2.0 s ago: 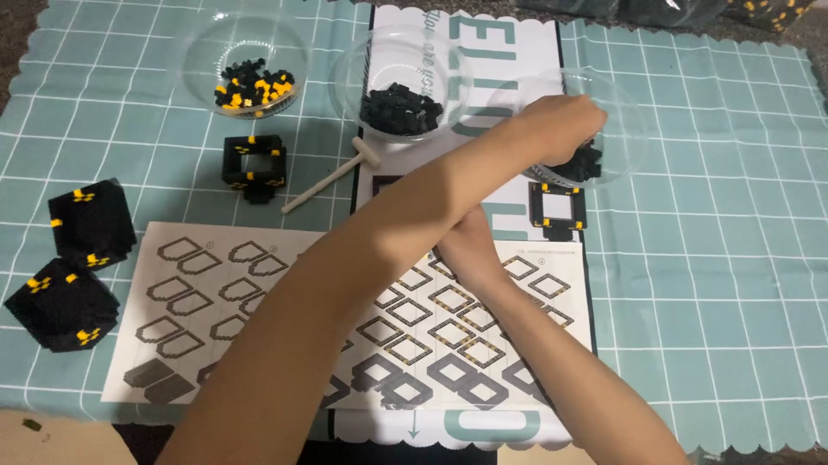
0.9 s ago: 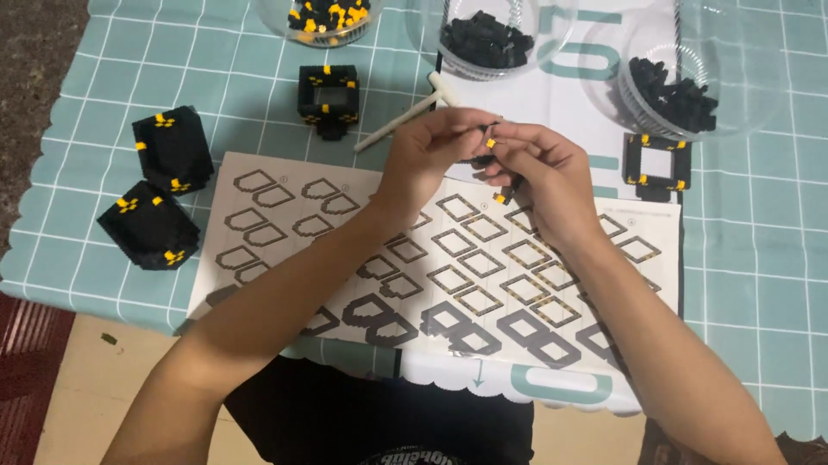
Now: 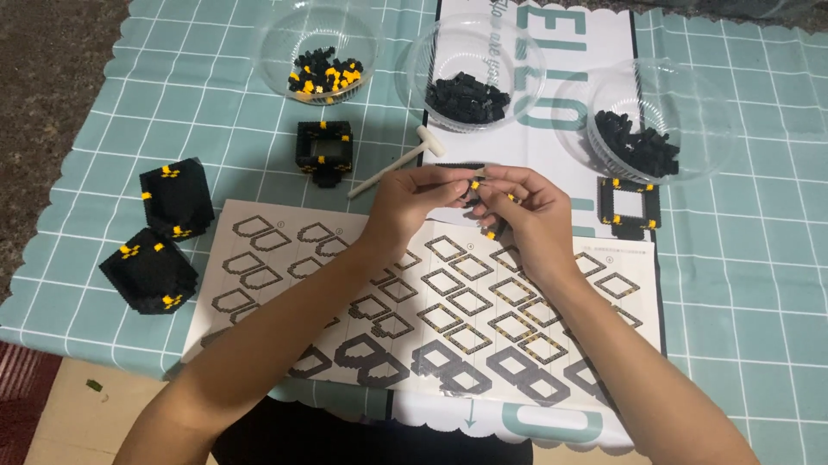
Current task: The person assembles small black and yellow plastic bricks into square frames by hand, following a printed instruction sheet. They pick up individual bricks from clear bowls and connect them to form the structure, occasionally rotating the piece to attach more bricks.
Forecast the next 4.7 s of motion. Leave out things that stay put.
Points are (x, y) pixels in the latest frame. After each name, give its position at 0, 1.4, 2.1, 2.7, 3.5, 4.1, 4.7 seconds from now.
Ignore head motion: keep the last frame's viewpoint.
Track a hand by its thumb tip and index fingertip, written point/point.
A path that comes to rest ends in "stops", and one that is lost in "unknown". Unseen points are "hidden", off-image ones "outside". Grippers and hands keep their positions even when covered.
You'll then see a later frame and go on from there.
left hand: (464, 185)/(467, 174) (463, 185)/(468, 178) (466, 185)/(472, 177) (461, 187)/(466, 179) (463, 195)/(460, 181) (464, 194)/(460, 184) (464, 190)/(454, 188)

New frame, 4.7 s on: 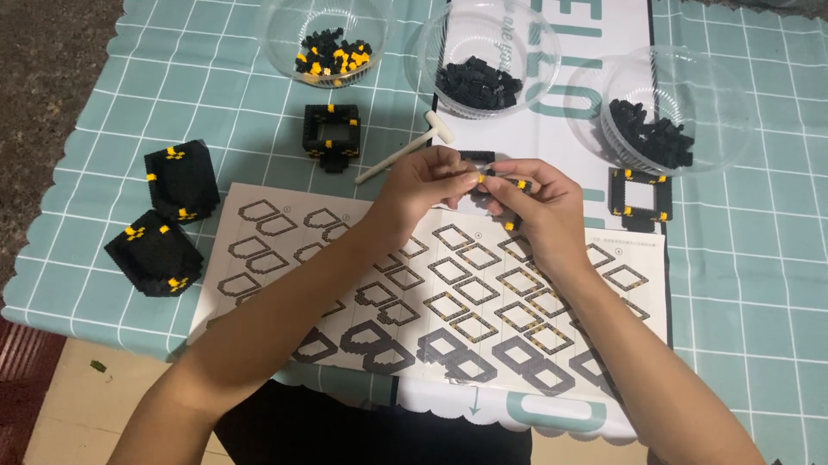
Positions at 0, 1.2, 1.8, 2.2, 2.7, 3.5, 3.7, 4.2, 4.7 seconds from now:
partly built black and yellow brick frame: (510, 187) (511, 187) (513, 188) (524, 190) (533, 196) (517, 200) (506, 193) (488, 196) (489, 201)
small black brick: hidden hidden hidden hidden hidden hidden (468, 142) (486, 165) (481, 162)
left hand: (473, 177)/(462, 175) (472, 177)/(466, 167) (475, 171)/(477, 161) (554, 97)/(553, 95) (656, 93)/(673, 110) (515, 124)/(527, 106) (467, 150)/(470, 128) (478, 167)/(482, 157) (478, 168)/(473, 153)
right hand: (491, 184)/(494, 169) (494, 180)/(490, 167) (487, 185)/(489, 168) (497, 186)/(499, 168) (503, 201)/(512, 185) (516, 165)/(514, 143) (517, 164)/(516, 148) (508, 173)/(508, 166) (507, 175)/(504, 169)

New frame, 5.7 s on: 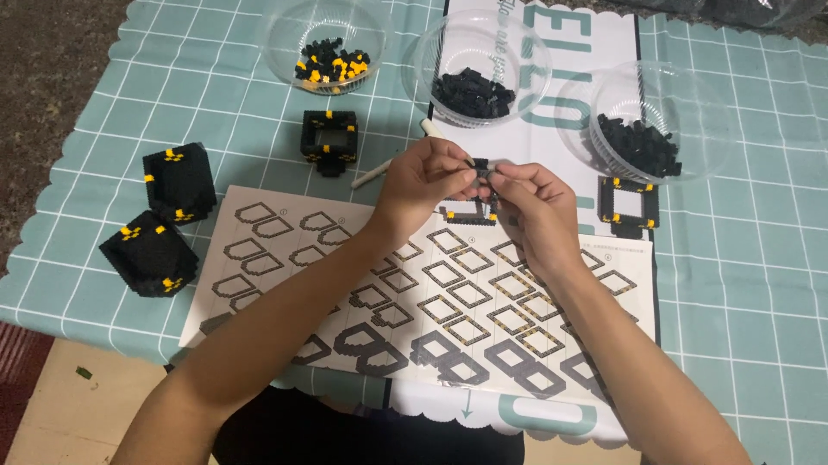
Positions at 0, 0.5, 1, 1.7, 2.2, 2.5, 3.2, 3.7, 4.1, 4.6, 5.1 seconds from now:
partly built black and yellow brick frame: (480, 207) (480, 211) (481, 214) (483, 214) (485, 214) (485, 214) (496, 220) (501, 225) stops
left hand: (472, 176)/(464, 159) (471, 179)/(464, 161) (471, 179)/(464, 162) (469, 182)/(456, 169) (474, 184)/(455, 178) (475, 182)/(453, 181) (477, 194)/(471, 187) (476, 201)/(479, 170) (473, 205)/(482, 174) stops
right hand: (499, 183)/(498, 175) (499, 184)/(498, 176) (497, 183)/(497, 174) (492, 188)/(491, 173) (491, 185)/(494, 175) (492, 183)/(495, 173) (489, 187)/(494, 171) (487, 194)/(502, 169) (483, 196)/(496, 169) (486, 202)/(494, 176) (488, 202)/(497, 171)

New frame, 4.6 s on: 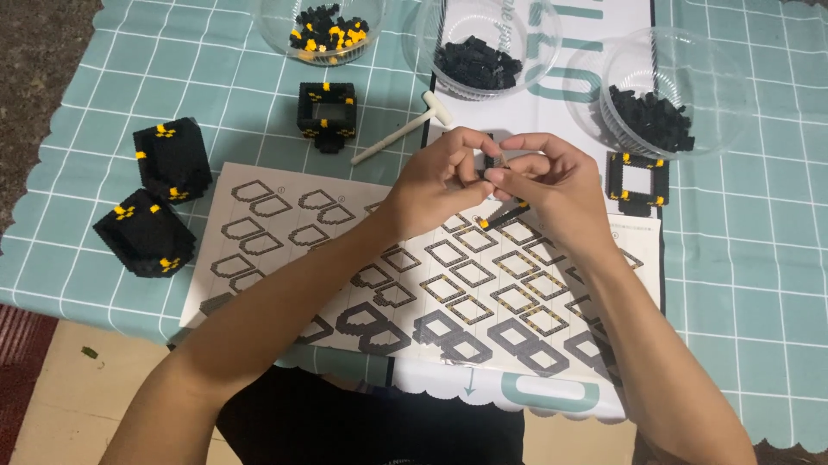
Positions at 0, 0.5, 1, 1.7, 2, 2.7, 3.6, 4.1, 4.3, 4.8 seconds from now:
partly built black and yellow brick frame: (510, 207) (509, 204) (541, 225) (499, 124) (508, 134) (521, 185) (529, 162) (522, 198) (521, 201) (527, 206)
left hand: (481, 186)/(491, 153) (484, 183)/(492, 148) (510, 210)/(507, 174) (457, 125)/(463, 104) (469, 139)/(469, 123) (487, 176)/(493, 149) (488, 168)/(481, 136) (495, 184)/(491, 144) (493, 181)/(487, 145) (494, 184)/(487, 156)
right hand: (492, 178)/(501, 150) (493, 178)/(504, 145) (516, 206)/(517, 163) (698, 74)/(668, 92) (588, 116)/(576, 116) (517, 168)/(509, 149) (540, 140)/(524, 141) (513, 169)/(507, 159) stops

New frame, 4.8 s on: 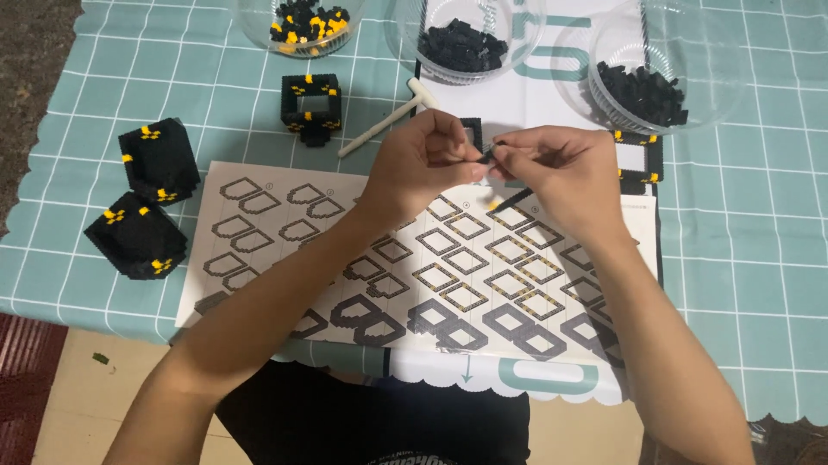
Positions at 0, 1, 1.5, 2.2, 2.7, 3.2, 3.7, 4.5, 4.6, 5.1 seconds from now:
partly built black and yellow brick frame: (514, 191) (521, 171) (523, 170) (514, 188) (513, 185) (513, 177) (511, 172) (496, 127) stops
left hand: (478, 170)/(470, 142) (472, 150)/(472, 135) (473, 154)/(475, 140) (479, 170)/(477, 160) (479, 171)/(474, 162) (477, 165)/(471, 157) (474, 162)/(466, 145) (449, 125)/(436, 111) (451, 126)/(437, 111) (455, 130)/(442, 116)
right hand: (501, 155)/(495, 142) (530, 158)/(500, 136) (524, 153)/(500, 134) (507, 167)/(492, 149) (507, 163)/(496, 152) (510, 155)/(500, 147) (514, 140)/(497, 144) (509, 167)/(503, 150) (508, 167)/(502, 152) (516, 140)/(508, 148)

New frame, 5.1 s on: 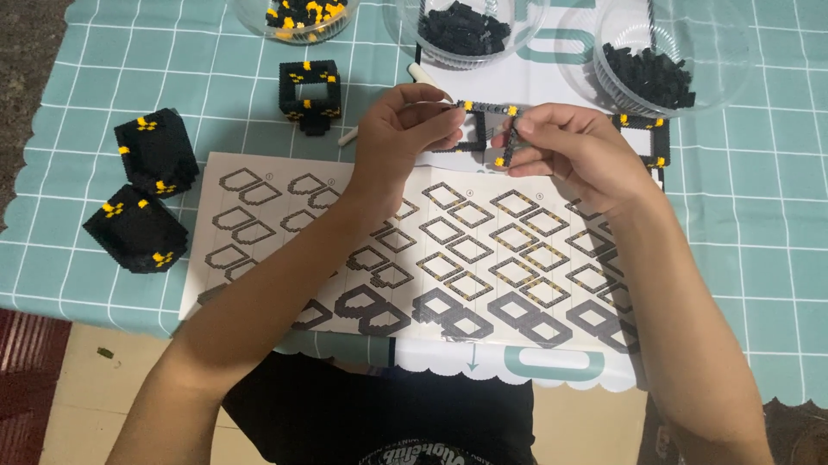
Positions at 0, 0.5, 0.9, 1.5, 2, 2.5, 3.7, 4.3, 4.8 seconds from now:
partly built black and yellow brick frame: (505, 116) (506, 117) (506, 119) (514, 133) (519, 143) (519, 145) (515, 161) (507, 159) (503, 161)
left hand: (458, 115)/(445, 101) (460, 119)/(445, 106) (465, 123)/(448, 109) (475, 134)/(466, 116) (476, 136)/(474, 119) (473, 130)/(475, 117) (477, 138)/(469, 118) (474, 132)/(463, 117) (471, 136)/(465, 124)
right hand: (520, 124)/(512, 134) (517, 117)/(506, 131) (519, 114)/(510, 134) (490, 137)/(481, 122) (511, 124)/(501, 108) (507, 129)/(498, 116) (507, 128)/(495, 124) (505, 130)/(495, 126) (501, 135)/(494, 131)

